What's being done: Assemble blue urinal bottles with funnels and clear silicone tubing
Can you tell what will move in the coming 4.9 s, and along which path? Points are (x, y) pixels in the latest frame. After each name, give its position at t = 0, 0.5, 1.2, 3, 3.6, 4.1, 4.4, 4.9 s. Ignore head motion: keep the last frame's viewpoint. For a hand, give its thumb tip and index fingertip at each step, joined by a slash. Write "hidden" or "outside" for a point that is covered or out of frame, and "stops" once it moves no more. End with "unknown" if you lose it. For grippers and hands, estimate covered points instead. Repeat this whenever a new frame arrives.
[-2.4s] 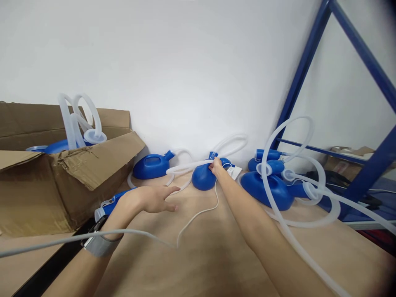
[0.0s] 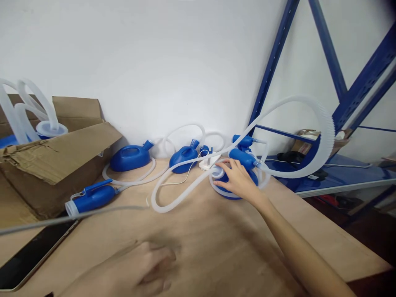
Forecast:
blue urinal bottle: (235, 181) (217, 187) (216, 173) (184, 210) (183, 206) stops
blue funnel with clip: (242, 158) (224, 163) (217, 146) (194, 174) (191, 172) stops
clear corrugated tube with cap: (316, 107) (285, 97) (285, 76) (307, 130) (311, 130) (331, 133) (312, 142) (315, 146)
left hand: (166, 283)/(165, 275) (183, 186)/(188, 171) (196, 174)/(189, 161) (155, 205)/(162, 195) (158, 214)/(163, 195) (171, 192)/(168, 191) (168, 185)/(166, 192) (162, 181)/(162, 190)
right hand: (216, 180)/(215, 165) (193, 183)/(192, 159) (213, 196)/(199, 165) (187, 187)/(190, 178) (184, 186)/(187, 174) (184, 184)/(188, 173) (183, 185)/(187, 171) (184, 184)/(188, 169)

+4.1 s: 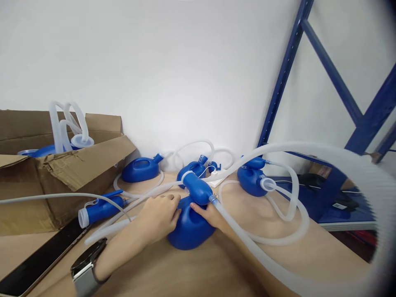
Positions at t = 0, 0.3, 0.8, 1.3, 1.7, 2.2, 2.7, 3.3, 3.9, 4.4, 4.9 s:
blue urinal bottle: (192, 225) (192, 227) (192, 225) (199, 219) (202, 219) (204, 221) (204, 216) stops
blue funnel with clip: (197, 188) (197, 189) (197, 189) (205, 185) (206, 184) (206, 186) (206, 183) (206, 183) (207, 184) (206, 184) (195, 179)
clear corrugated tube with cap: (346, 161) (326, 168) (329, 174) (320, 165) (305, 167) (327, 173) (328, 167) (320, 163) (302, 145) (328, 134) (320, 169)
white silicone ring: hidden hidden hidden (173, 208) (177, 208) (182, 210) (180, 206) (175, 208) hidden hidden hidden
translucent lid with strap: (186, 177) (187, 178) (187, 176) (195, 174) (196, 174) (195, 175) (196, 173) (196, 173) (196, 175) (188, 173) (181, 171)
left hand: (178, 208)/(174, 208) (176, 201)/(173, 208) (171, 196)/(169, 205) (154, 201)/(150, 206) (171, 217)/(178, 206) (184, 219)/(178, 228) (184, 214)/(174, 223) (183, 211)/(163, 219) (166, 191)/(169, 189) (196, 170)/(196, 174) (185, 167)/(184, 165)
right hand: (191, 202)/(195, 189) (191, 202)/(194, 187) (191, 201)/(196, 185) (199, 195)/(201, 185) (201, 195)/(205, 180) (200, 198)/(201, 189) (199, 196)/(202, 186) (201, 195)/(201, 186) (208, 199)/(206, 171) (209, 189)/(206, 174) (197, 187)/(198, 169)

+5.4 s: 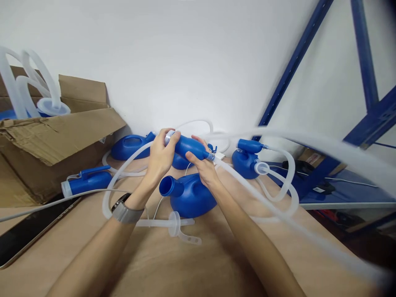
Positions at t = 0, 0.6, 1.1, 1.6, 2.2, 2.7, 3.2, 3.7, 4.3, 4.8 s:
blue funnel with clip: (189, 148) (193, 155) (194, 157) (207, 153) (203, 149) (197, 153) (190, 154) (195, 153) (190, 159) (189, 158)
clear corrugated tube with cap: (334, 148) (205, 239) (207, 199) (251, 135) (254, 113) (267, 121) (258, 95) (265, 123) (263, 110) (261, 116)
white silicone ring: hidden hidden hidden hidden (194, 143) (186, 151) (177, 151) (185, 148) (176, 156) (155, 158)
translucent lid with strap: (170, 137) hidden hidden hidden (174, 159) (148, 170) (150, 180) stops
left hand: (174, 132)/(176, 133) (173, 138)/(180, 146) (178, 142)/(178, 152) (171, 138)/(178, 147) (171, 155)/(171, 154) (148, 165)/(150, 162) (154, 173)/(153, 169) (188, 150)/(181, 156) (182, 166)/(167, 165) (157, 173)/(146, 169)
right hand: (185, 151)/(192, 136) (191, 161)/(192, 145) (191, 162)/(192, 144) (206, 147)/(203, 144) (210, 142)/(204, 146) (203, 148)/(199, 150) (199, 145)/(193, 147) (201, 144)/(194, 149) (197, 148)/(193, 154) (198, 146)/(195, 154)

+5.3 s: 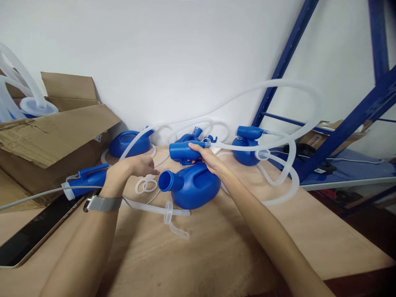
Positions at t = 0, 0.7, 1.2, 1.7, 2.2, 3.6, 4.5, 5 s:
blue funnel with clip: (186, 151) (178, 137) (177, 135) (176, 136) (198, 150) (174, 166) (160, 162) (161, 164)
clear corrugated tube with cap: (272, 83) (235, 108) (156, 186) (157, 172) (157, 185) (200, 203) (244, 242) (216, 258)
left hand: (161, 173)/(154, 170) (181, 145)/(180, 127) (172, 137)/(184, 129) (174, 142)/(178, 128) (195, 159)/(197, 144) (174, 177)/(179, 154) (165, 171)/(168, 155) (164, 174)/(170, 153)
right hand: (189, 142)/(187, 148) (203, 126)/(198, 144) (197, 132)/(204, 147) (200, 131)/(203, 144) (228, 134)/(229, 140) (236, 112)/(233, 125) (179, 228)/(155, 219) (171, 240)/(154, 225)

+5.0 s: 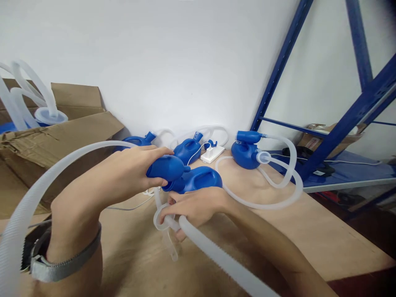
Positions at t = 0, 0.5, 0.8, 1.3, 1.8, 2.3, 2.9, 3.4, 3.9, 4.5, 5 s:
blue urinal bottle: (199, 180) (199, 180) (199, 180) (199, 180) (199, 180) (199, 180) (199, 180) (197, 194) (205, 182) (201, 178) (201, 178)
blue funnel with clip: (166, 167) (162, 151) (172, 132) (168, 138) (167, 144) (170, 160) (142, 146) (159, 174) (139, 160) (179, 201) (184, 197)
clear corrugated tube with cap: (220, 258) (306, 158) (259, 215) (344, 113) (301, 187) (320, 194) (315, 206) (286, 216) stops
left hand: (170, 177)/(174, 157) (171, 165)/(172, 136) (172, 150)/(173, 120) (172, 148)/(177, 122) (174, 155)/(177, 130) (175, 169)/(174, 146) (144, 143)/(128, 125) (157, 168)/(146, 154) (140, 162)/(118, 152) (149, 189)/(161, 177) (153, 187)/(152, 181)
right hand: (176, 241)/(159, 227) (206, 175)/(186, 182) (223, 133)/(204, 143) (247, 126)/(236, 123) (241, 147)/(228, 145) (237, 163)/(222, 161) (234, 166)/(233, 163) (173, 206)/(182, 161) (189, 180)/(189, 163) (190, 201)/(183, 186) (195, 190)/(187, 186)

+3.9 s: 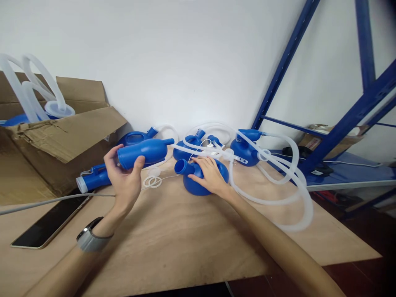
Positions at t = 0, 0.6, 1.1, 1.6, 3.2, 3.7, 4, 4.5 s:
blue funnel with clip: (143, 153) (179, 193) (184, 189) (188, 183) (181, 197) (176, 199) (179, 205) (180, 203)
white silicone ring: (149, 182) (149, 182) (154, 181) (145, 173) hidden (157, 201) (161, 203) (162, 202)
left hand: (144, 155)/(124, 145) (152, 180)/(163, 170) (155, 181)/(154, 174) (158, 176)/(154, 167) unknown
right hand: (189, 175)/(190, 158) (190, 193)/(184, 180) (194, 184)/(188, 180) (198, 176)/(192, 176) (190, 192)/(184, 185) (189, 194)/(183, 185) (184, 203)/(179, 191) (186, 197)/(180, 190)

